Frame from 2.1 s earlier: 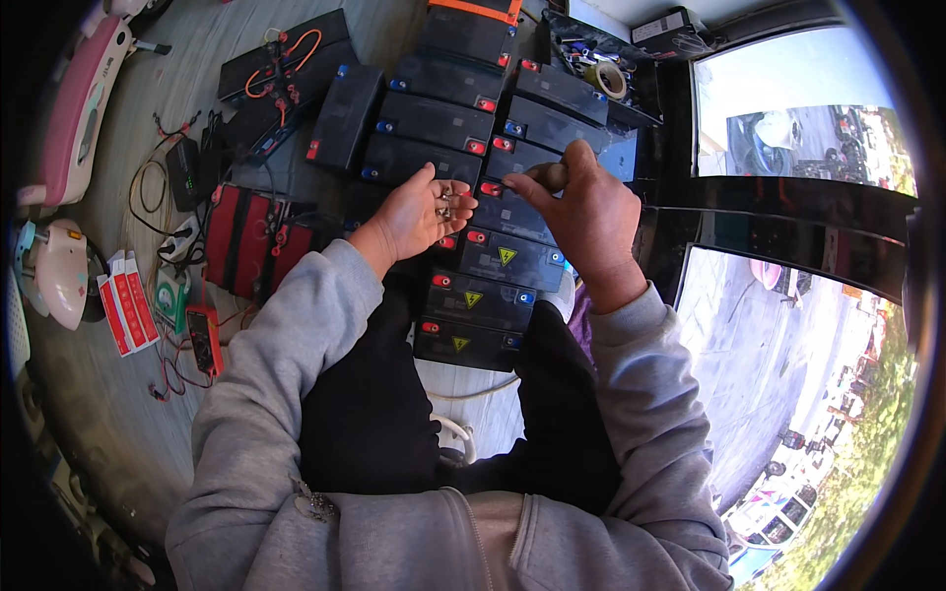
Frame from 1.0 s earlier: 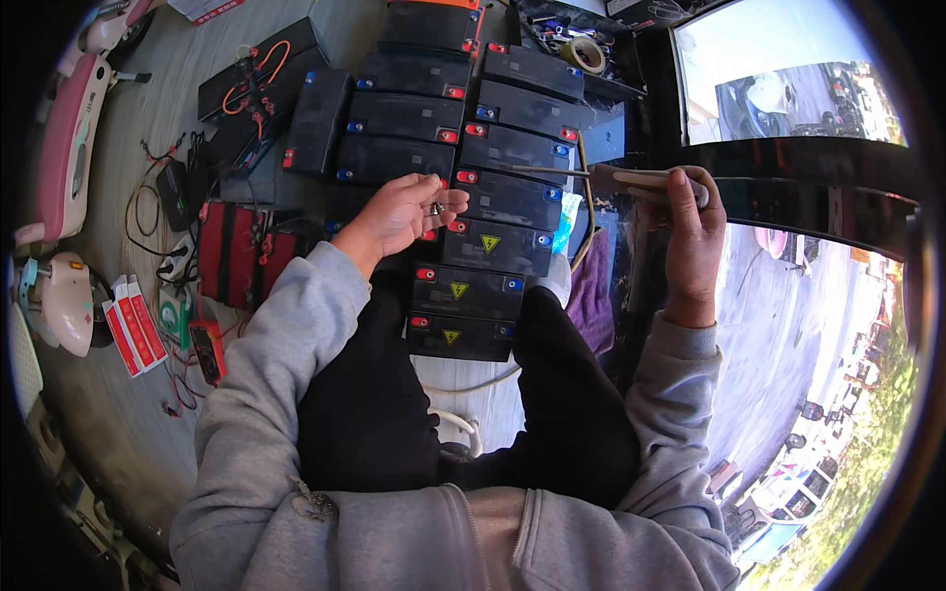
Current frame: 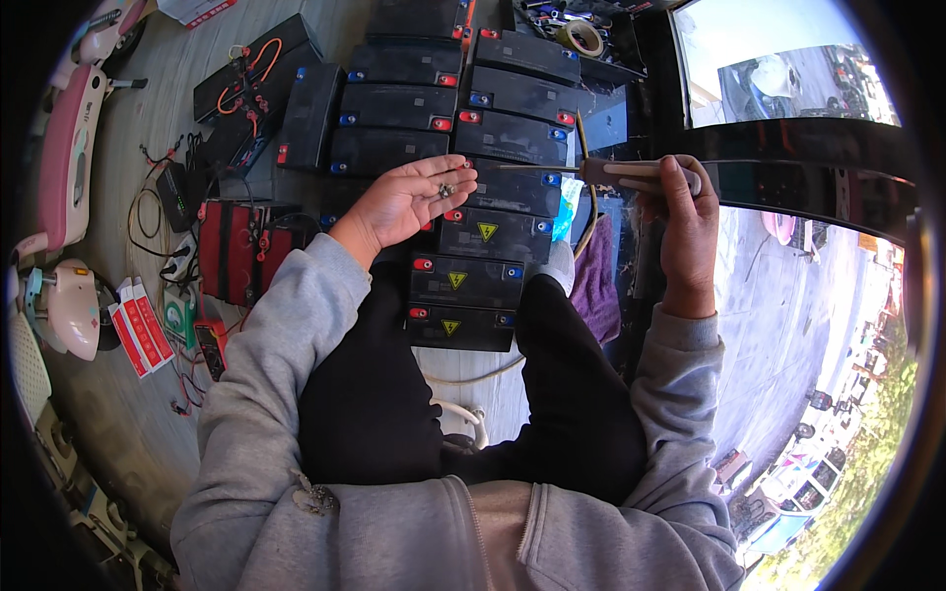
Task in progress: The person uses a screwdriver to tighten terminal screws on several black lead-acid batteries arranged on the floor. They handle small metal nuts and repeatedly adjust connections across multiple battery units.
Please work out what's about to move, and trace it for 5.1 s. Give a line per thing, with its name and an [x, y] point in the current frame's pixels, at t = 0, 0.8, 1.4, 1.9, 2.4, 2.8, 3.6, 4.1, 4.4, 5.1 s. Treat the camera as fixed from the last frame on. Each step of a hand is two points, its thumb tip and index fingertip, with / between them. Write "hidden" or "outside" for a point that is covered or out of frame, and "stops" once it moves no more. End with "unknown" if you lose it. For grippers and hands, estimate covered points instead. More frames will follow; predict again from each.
brown-handled screwdriver: [599, 171] [581, 179] [578, 175] [567, 173] [563, 177] [554, 187] [553, 186] [586, 223] [590, 233] [589, 234]
handful of small metal screws: [445, 189] [442, 197] [429, 192] [435, 197] [436, 203] [434, 206] [434, 208] hidden hidden hidden
small metal terminal screw: hidden hidden [448, 168] [454, 172] [458, 178] [458, 184] [459, 188] [509, 227] [530, 234] [546, 226]
left hand: [438, 185]/[464, 159] [446, 172]/[462, 168] [439, 163]/[455, 163] [445, 169]/[463, 165] [449, 174]/[464, 175] [449, 179]/[465, 181] [451, 181]/[465, 185] [506, 225]/[510, 228] [527, 232]/[533, 230] [527, 244]/[540, 222]
right hand: [669, 155]/[656, 161] [650, 157]/[640, 170] [647, 153]/[636, 166] [631, 153]/[624, 164] [612, 173]/[619, 162] [601, 212]/[605, 173] [607, 196]/[609, 165] [627, 223]/[635, 197] [615, 241]/[624, 220] [606, 251]/[607, 230]

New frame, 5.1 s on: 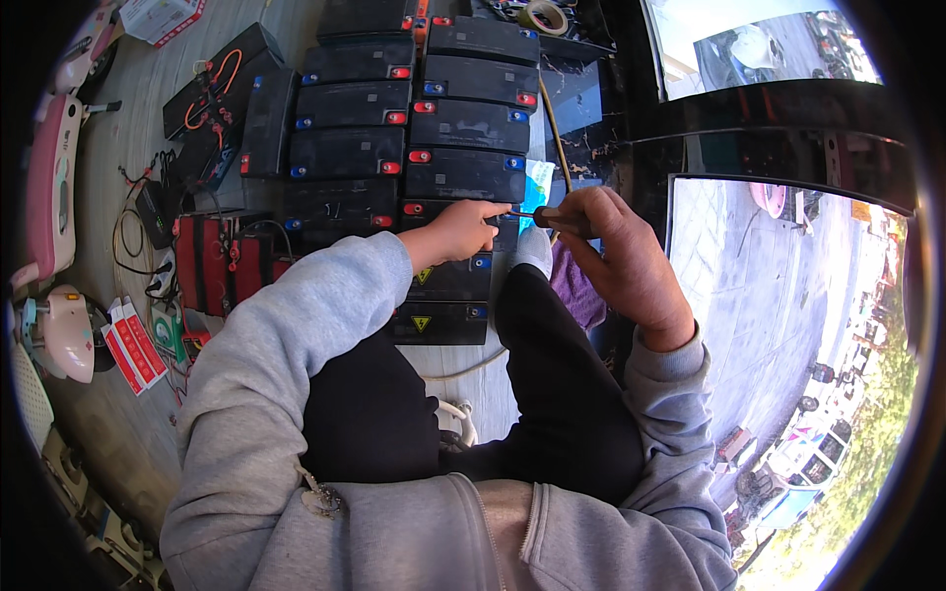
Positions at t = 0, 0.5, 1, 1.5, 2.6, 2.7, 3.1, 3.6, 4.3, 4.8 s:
brown-handled screwdriver: [548, 217] [543, 223] [542, 224] [539, 217] [534, 213] [529, 214] [528, 213] [537, 211] stops
handful of small metal screws: hidden hidden hidden [423, 192] [383, 184] stops
left hand: [496, 232]/[510, 208] [494, 240]/[508, 208] [494, 241]/[506, 209] [426, 167]/[443, 172] [386, 160]/[406, 155] stops
right hand: [569, 235]/[567, 212] [561, 245]/[549, 222] [559, 247]/[555, 229] [538, 229]/[565, 208] [547, 211]/[563, 188] [539, 215]/[552, 190] [536, 215]/[558, 201] [555, 211]/[576, 191] [555, 215]/[573, 183] [562, 218]/[577, 202]

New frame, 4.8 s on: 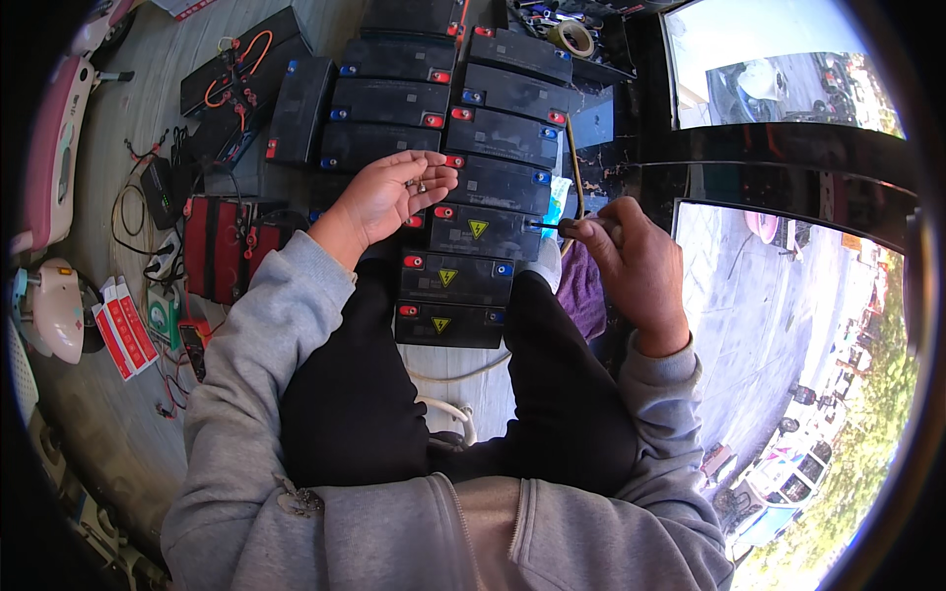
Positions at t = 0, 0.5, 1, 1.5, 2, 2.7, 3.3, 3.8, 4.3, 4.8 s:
small metal terminal screw: hidden hidden hidden hidden [424, 163] [427, 162] [428, 161] [436, 160] [439, 163] [442, 173]
right hand: [592, 234]/[606, 220] [571, 232]/[592, 203] [576, 233]/[596, 212] [588, 232]/[605, 209] [582, 225]/[601, 212] [584, 227]/[603, 210] [579, 228]/[601, 212] [577, 226]/[616, 228] [580, 229]/[606, 219] [588, 223]/[606, 203]

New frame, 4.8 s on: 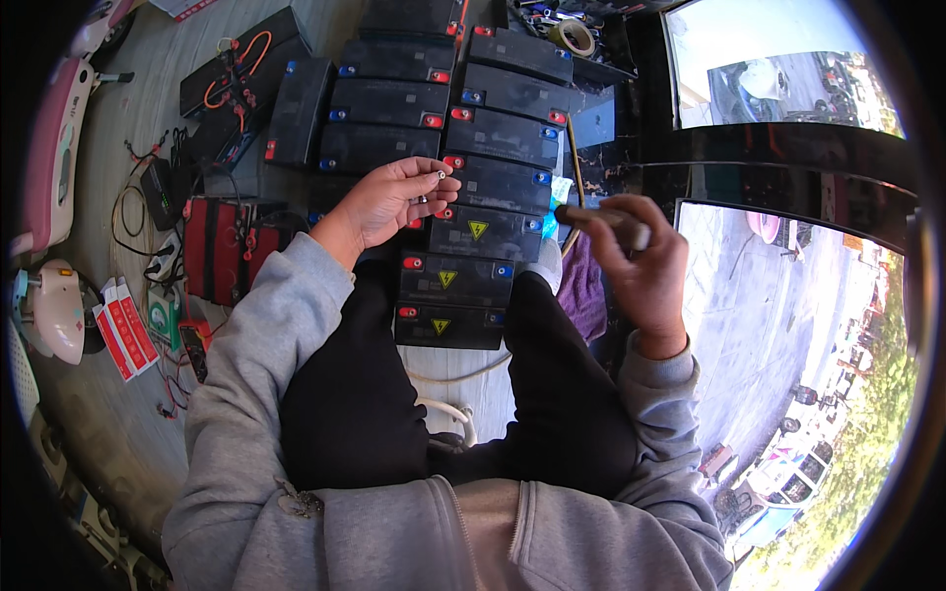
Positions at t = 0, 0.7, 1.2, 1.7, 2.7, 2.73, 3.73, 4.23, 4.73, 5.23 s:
brown-handled screwdriver: [572, 216] [545, 206] [542, 209] [535, 211] [481, 231] [479, 231] [461, 210] [463, 202] [465, 204] [458, 199]
handful of small metal screws: [418, 199] [419, 205] [418, 207] [420, 215] hidden hidden [345, 102] [296, 48] [260, 43] [243, 41]
small metal terminal screw: [442, 174] [445, 180] [443, 184] [448, 199] [443, 216] [443, 215] [435, 241] stops
left hand: [435, 172]/[448, 169] [438, 176]/[455, 178] [437, 180]/[451, 184] [443, 191]/[452, 193] [439, 224]/[454, 211] [438, 224]/[453, 211] [286, 15]/[347, 14] outside [224, 18]/outside [210, 9]/outside
right hand: [589, 225]/[607, 205] [587, 229]/[593, 199] [585, 237]/[592, 205] [572, 237]/[590, 197] [497, 263]/[492, 231] [496, 265]/[488, 233] [452, 213]/[478, 186] [457, 216]/[478, 188] [452, 209]/[475, 183] [449, 211]/[478, 184]

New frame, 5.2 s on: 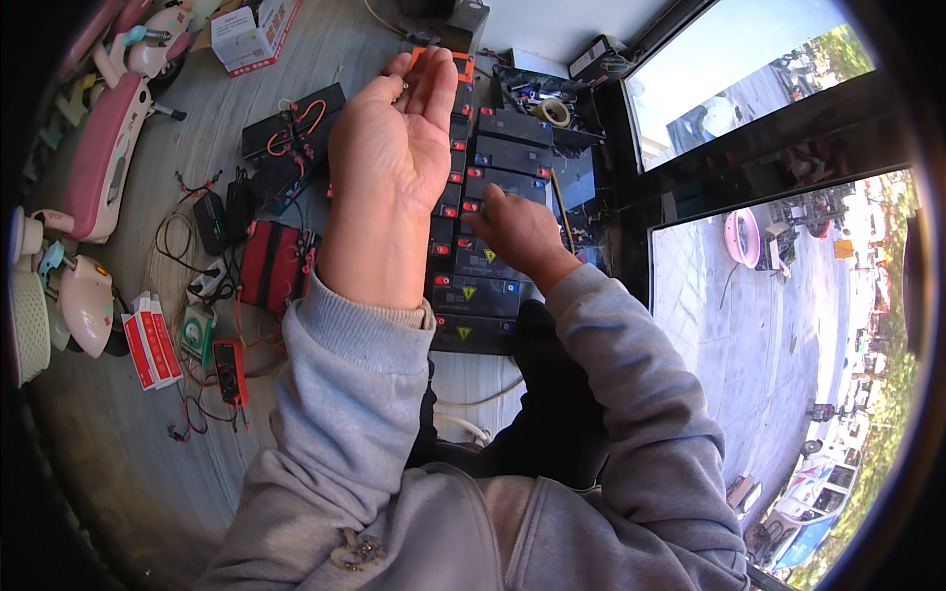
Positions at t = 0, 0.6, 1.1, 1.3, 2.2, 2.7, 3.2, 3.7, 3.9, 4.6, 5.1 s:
handful of small metal screws: [402, 90] [396, 85] [392, 84] [392, 86] [416, 83] [419, 84] stops

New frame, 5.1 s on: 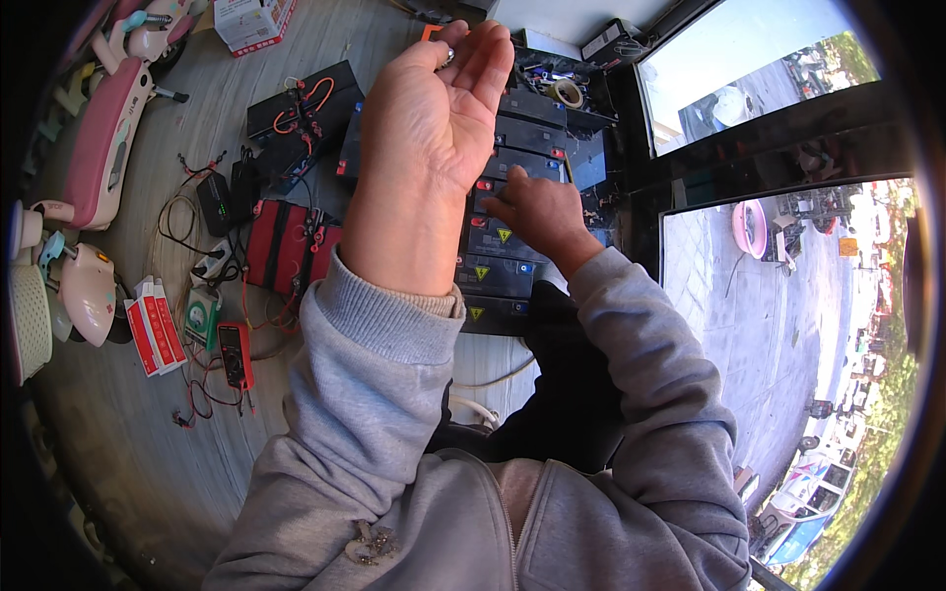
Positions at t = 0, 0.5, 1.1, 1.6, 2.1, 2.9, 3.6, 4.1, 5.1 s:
brown-handled screwdriver: [501, 195] [500, 197] [500, 202] [502, 201] [502, 199] [500, 199] [500, 201] [558, 126] [671, 309]
handful of small metal screws: [448, 56] [446, 57] [447, 55] [447, 56] [446, 55] hidden [446, 55] [475, 62] [507, 205]
right hand: [494, 208]/[518, 193] [496, 210]/[519, 191] [489, 209]/[509, 190] [493, 214]/[515, 192] [495, 210]/[516, 192] [495, 213]/[512, 190] [496, 215]/[517, 197] [593, 132]/[608, 129] [726, 365]/[695, 348]

